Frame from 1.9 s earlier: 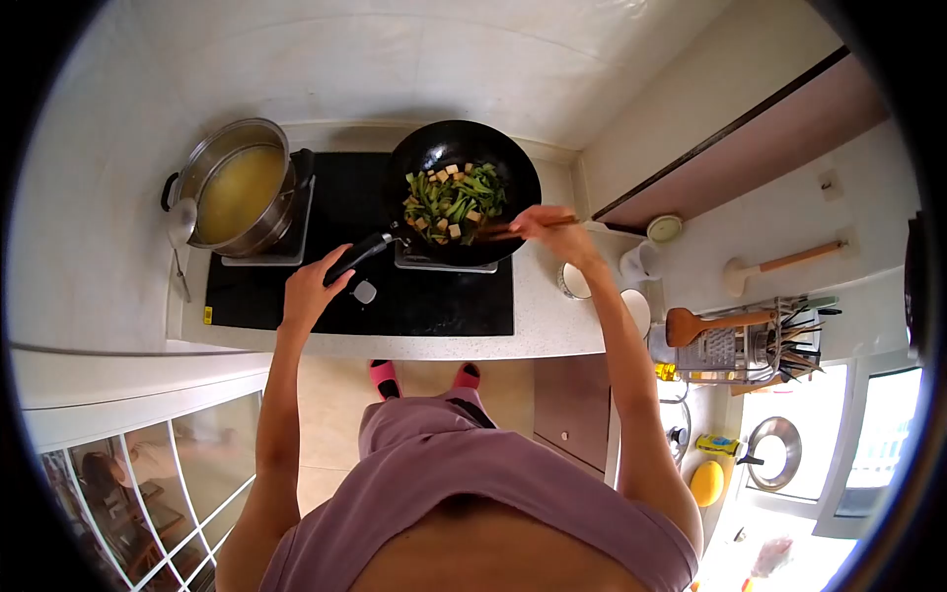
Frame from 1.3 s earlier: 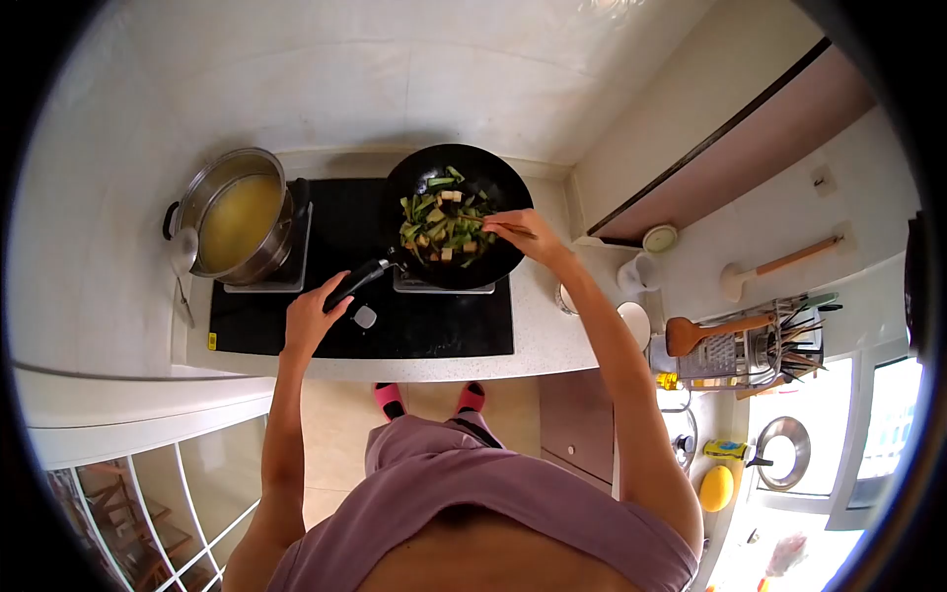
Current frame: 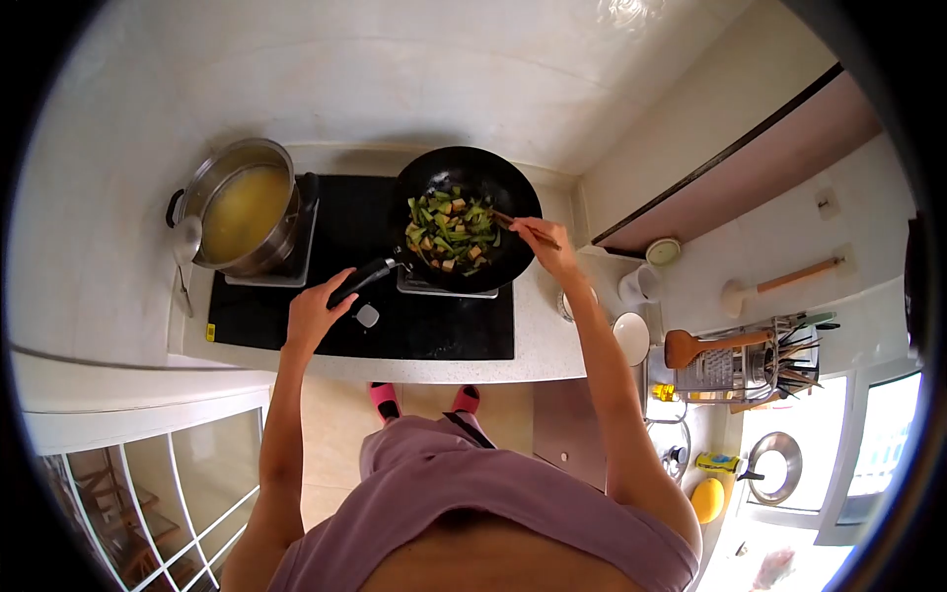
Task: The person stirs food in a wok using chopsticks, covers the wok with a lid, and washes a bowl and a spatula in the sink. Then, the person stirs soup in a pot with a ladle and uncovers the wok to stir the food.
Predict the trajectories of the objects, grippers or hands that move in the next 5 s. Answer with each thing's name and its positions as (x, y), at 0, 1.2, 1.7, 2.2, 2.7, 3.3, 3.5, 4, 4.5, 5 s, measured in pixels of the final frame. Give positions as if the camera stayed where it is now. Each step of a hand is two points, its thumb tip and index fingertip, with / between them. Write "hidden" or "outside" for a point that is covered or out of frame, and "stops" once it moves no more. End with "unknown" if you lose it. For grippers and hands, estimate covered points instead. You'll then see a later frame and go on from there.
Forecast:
wooden chopsticks: (524, 228) (533, 230) (474, 240) (493, 274) (542, 236) (490, 225) (574, 284) outside outside outside
left hand: (356, 298)/(351, 270) (356, 298)/(352, 270) (354, 298)/(350, 270) (356, 298)/(353, 269) (356, 302)/(352, 273) (352, 320)/(351, 294) (467, 400)/(476, 390) (747, 487)/(761, 470) (756, 463)/(757, 458) (764, 472)/(764, 468)
right hand: (520, 225)/(517, 224) (537, 226)/(532, 224) (461, 235)/(457, 234) (499, 281)/(493, 280) (544, 237)/(540, 239) (494, 228)/(500, 225) (646, 347)/(631, 334) outside outside outside

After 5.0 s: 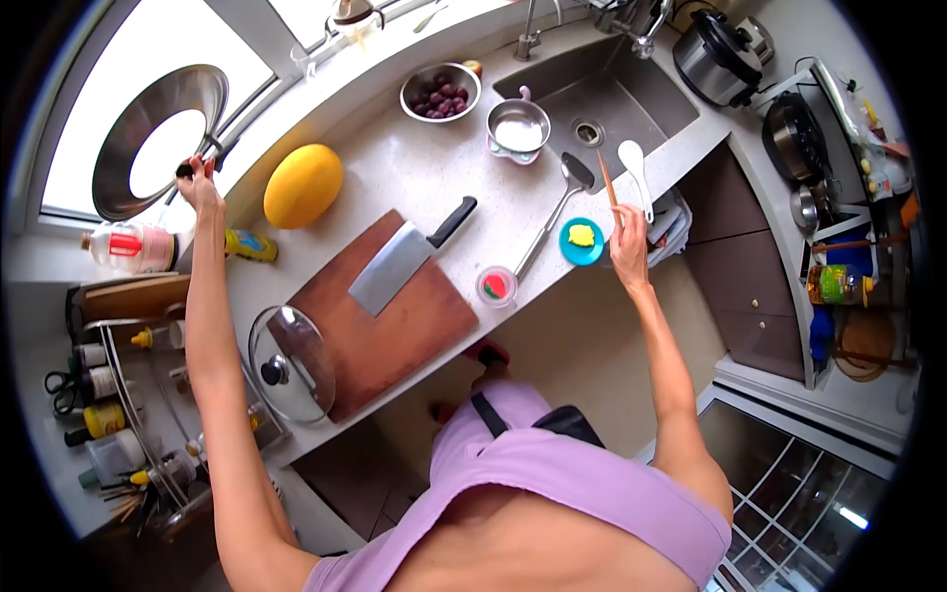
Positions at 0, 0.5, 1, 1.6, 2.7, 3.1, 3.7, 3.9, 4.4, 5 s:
wooden chopsticks: (611, 197) (615, 189) hidden hidden (608, 256) (605, 211) stops
steel wok lid with glass center: (161, 142) (224, 174) outside outside outside outside hidden hidden hidden hidden
small white bowl: (280, 529) (280, 529) (280, 529) (280, 529) (281, 522) (288, 544) (632, 330) (680, 201) (634, 86) (629, 77)
metal faucet lever: hidden hidden hidden hidden hidden hidden hidden hidden (640, 20) (618, 25)
left hand: (193, 157)/(191, 158) (293, 323)/(299, 310) outside outside (286, 525)/(287, 522) (290, 553)/(282, 548) (620, 351)/(606, 319) (675, 205)/(650, 190) (629, 87)/(610, 90) (624, 75)/(607, 86)
right hand: (619, 230)/(615, 210) (605, 240)/(614, 225) (432, 290)/(429, 272) (434, 418)/(432, 404) (544, 474)/(540, 463) (663, 421)/(669, 408) (753, 255)/(744, 248) (742, 180)/(728, 175) (655, 24)/(646, 29) (631, 11)/(624, 22)

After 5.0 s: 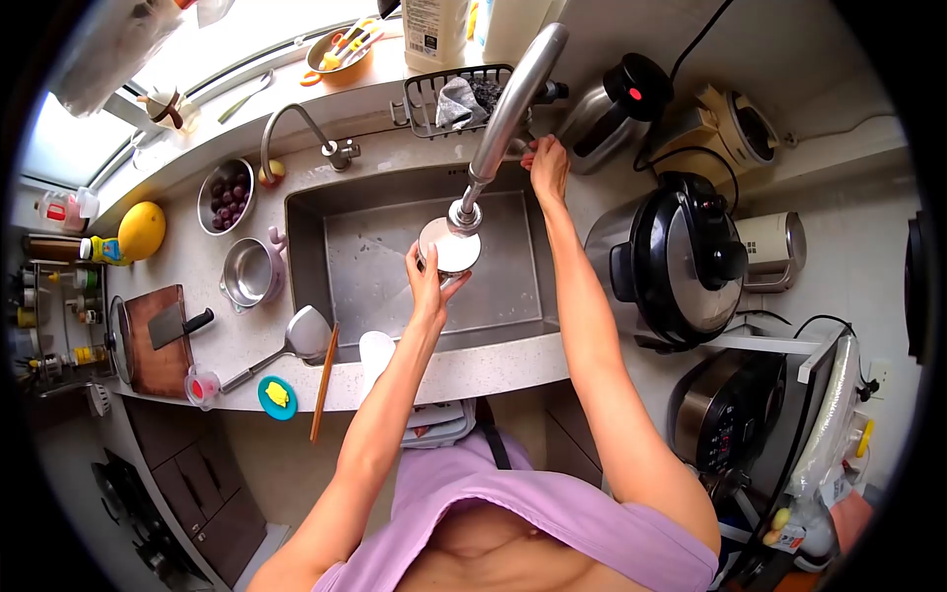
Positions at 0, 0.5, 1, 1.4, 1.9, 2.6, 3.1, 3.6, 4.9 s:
small white bowl: (448, 246) (477, 249) (464, 250) (446, 213) (403, 254) (398, 259) (450, 263) (452, 240) (450, 259)
left hand: (431, 244)/(422, 243) (453, 244)/(453, 240) (438, 246)/(444, 239) (447, 214)/(429, 190) (415, 281)/(416, 234) (383, 250)/(383, 240) (438, 240)/(441, 233) (442, 220)/(441, 209) (451, 237)/(445, 223)
right hand: (548, 133)/(531, 147) (546, 135)/(531, 149) (544, 152)/(545, 153) (553, 183)/(553, 168) outside (485, 46)/(466, 73) (467, 303)/(448, 270) (450, 285)/(436, 260) (469, 265)/(457, 253)

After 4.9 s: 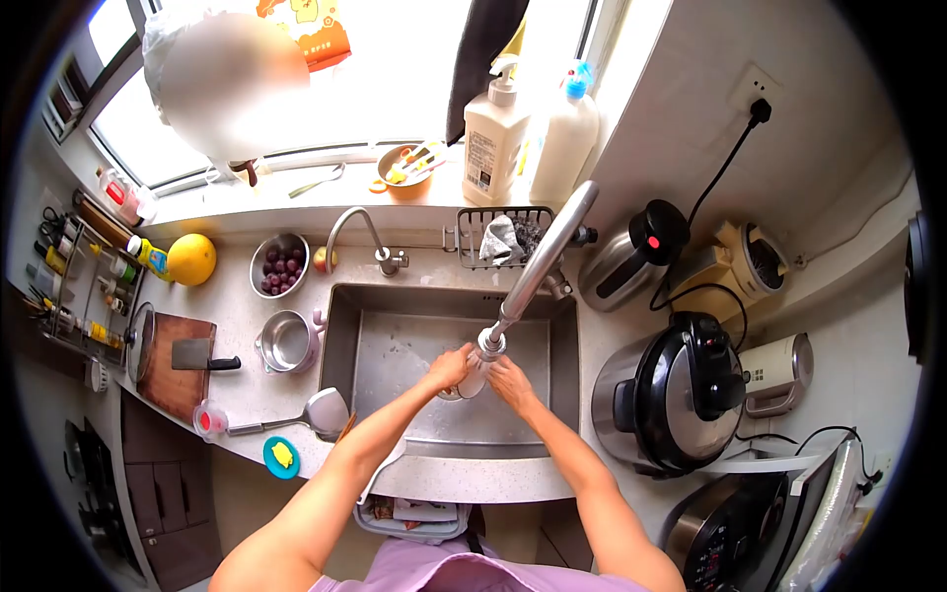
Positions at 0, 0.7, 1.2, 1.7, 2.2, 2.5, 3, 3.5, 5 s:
small white bowl: (472, 376) (475, 351) (472, 352) (487, 358) (481, 363) (477, 362) (477, 355) (482, 362) (481, 379)
left hand: (477, 356)/(473, 343) (473, 350)/(466, 329) (470, 349)/(463, 333) (472, 343)/(472, 328) (476, 346)/(476, 341) (470, 348)/(475, 346) (475, 346)/(468, 332) (468, 369)/(471, 334) (471, 371)/(478, 363)
right hand: (488, 384)/(480, 371) (467, 375)/(468, 371) (464, 368)/(466, 360) (470, 382)/(470, 374) (485, 382)/(485, 378) (482, 385)/(483, 379) (480, 375)/(478, 369) (466, 370)/(475, 355) (482, 374)/(478, 363)

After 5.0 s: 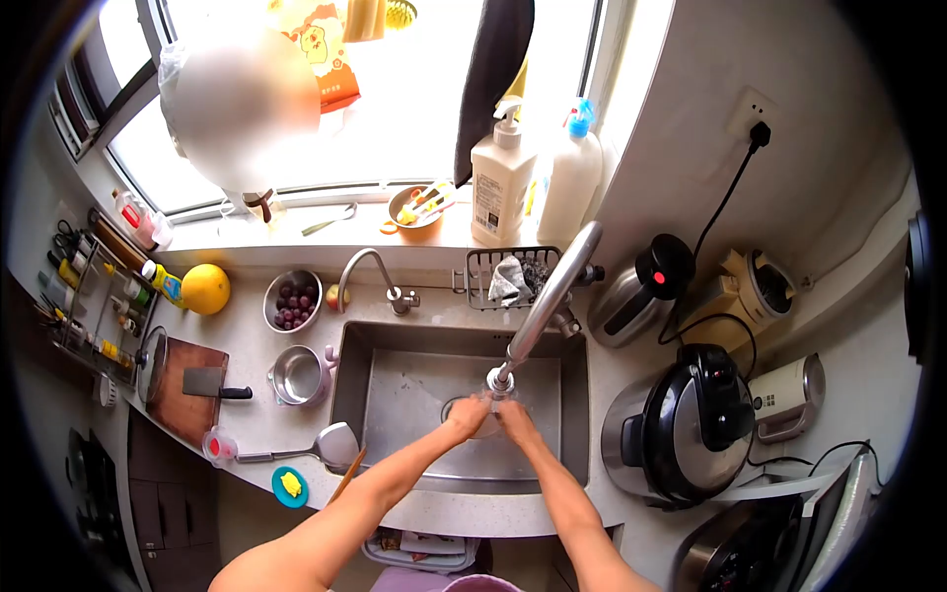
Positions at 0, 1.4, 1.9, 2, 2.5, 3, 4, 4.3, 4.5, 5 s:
small white bowl: (491, 416) (507, 406) (500, 390) (494, 395) (448, 362) (468, 420) (429, 420) (395, 409) (435, 419) (455, 420)
left hand: (481, 409)/(488, 401) (489, 399)/(494, 388) (493, 380)/(494, 368) (484, 384)/(486, 365) (442, 371)/(454, 354) (454, 421)/(466, 400) (419, 412)/(433, 406) (403, 421)/(408, 410) (419, 424)/(428, 397) (436, 443)/(427, 416)
right hand: (492, 411)/(488, 400) (486, 419)/(488, 401) (501, 438)/(491, 410) (523, 420)/(515, 390) (524, 384)/(546, 357) (471, 411)/(473, 396) (451, 446)/(451, 411) (464, 459)/(469, 438) (481, 467)/(459, 450) (465, 410)/(452, 398)

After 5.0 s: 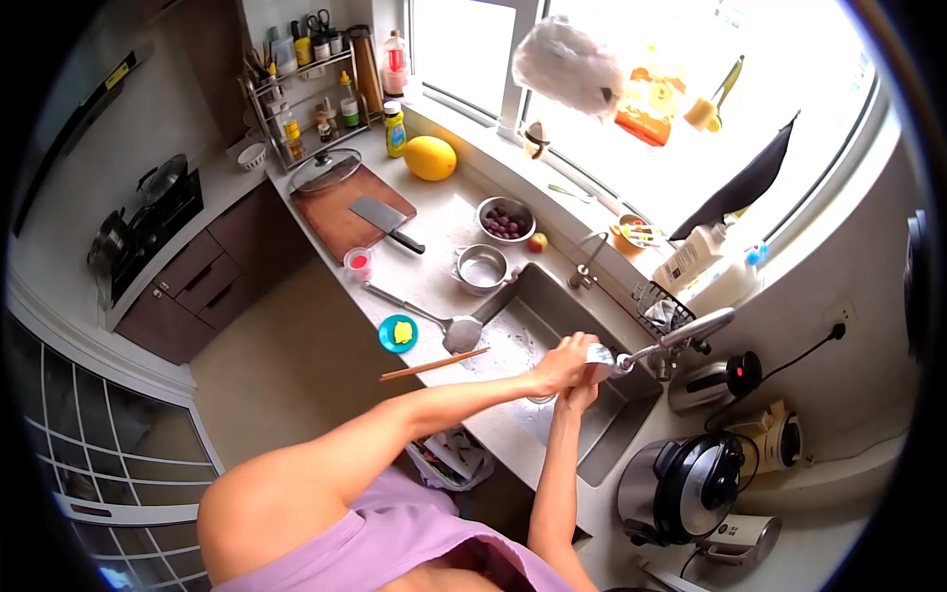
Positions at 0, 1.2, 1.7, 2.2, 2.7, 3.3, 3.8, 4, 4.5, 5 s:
small white bowl: (595, 363) (166, 235) (175, 204) (233, 248) (235, 223) hidden hidden hidden hidden hidden
brown cabinet door: (254, 229) (254, 229) (256, 220) (283, 222) (285, 227) (282, 227) (254, 238) (249, 226) hidden hidden
left hand: (584, 364)/(594, 344) (163, 243)/(156, 242) (172, 206)/(168, 206) (226, 250)/(229, 254) (226, 225)/(231, 229) (232, 222)/(236, 226) (209, 275)/(207, 276) (193, 265)/(193, 266) (208, 244)/(210, 249) (197, 377)/(219, 391)
right hand: (597, 364)/(592, 353) (244, 222)/(242, 223) (233, 210)/(233, 210) (264, 212)/(274, 210) (273, 211)/(281, 205) (270, 209)/(280, 204) (240, 217)/(245, 220) (232, 217)/(233, 218) (176, 242)/(180, 242) (332, 443)/(344, 444)

